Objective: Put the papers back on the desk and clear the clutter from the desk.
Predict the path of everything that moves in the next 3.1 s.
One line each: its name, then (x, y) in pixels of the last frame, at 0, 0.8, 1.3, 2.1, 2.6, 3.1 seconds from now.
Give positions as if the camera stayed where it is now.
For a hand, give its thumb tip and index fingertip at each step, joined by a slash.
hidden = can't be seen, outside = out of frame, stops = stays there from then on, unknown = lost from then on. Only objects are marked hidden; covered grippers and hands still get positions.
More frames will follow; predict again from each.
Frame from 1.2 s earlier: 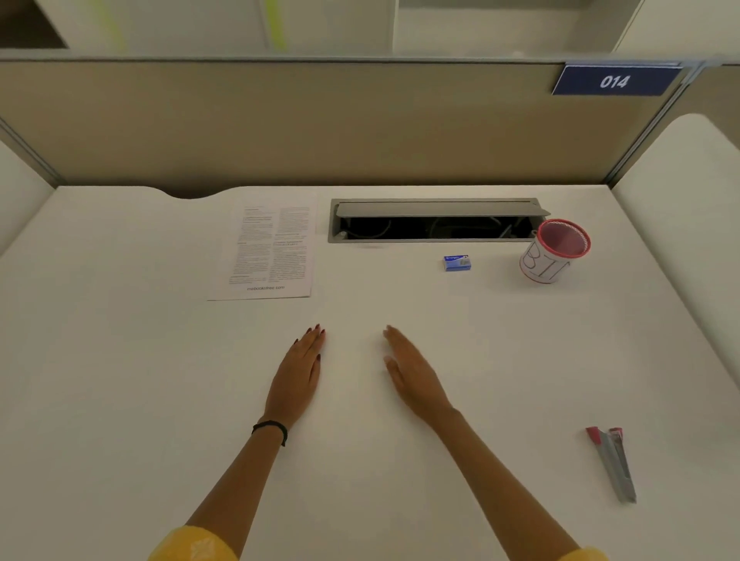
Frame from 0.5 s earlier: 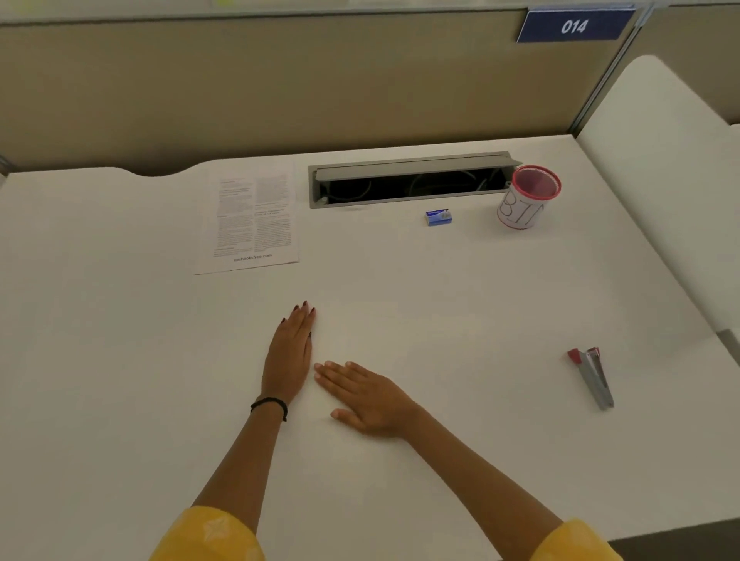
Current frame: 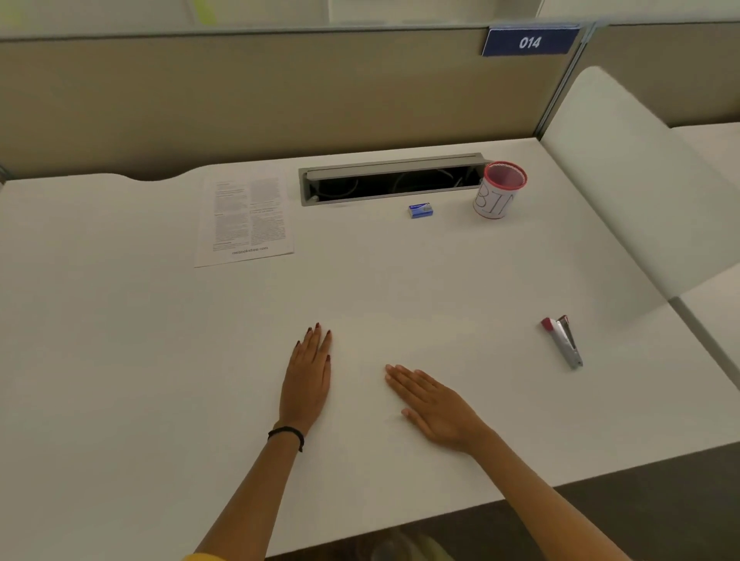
left hand: (325, 356)/(326, 332) (473, 531)/(506, 559) unknown
right hand: (402, 403)/(390, 370) (446, 429)/(433, 392) (463, 537)/(436, 501) (561, 384)/(530, 373) unknown

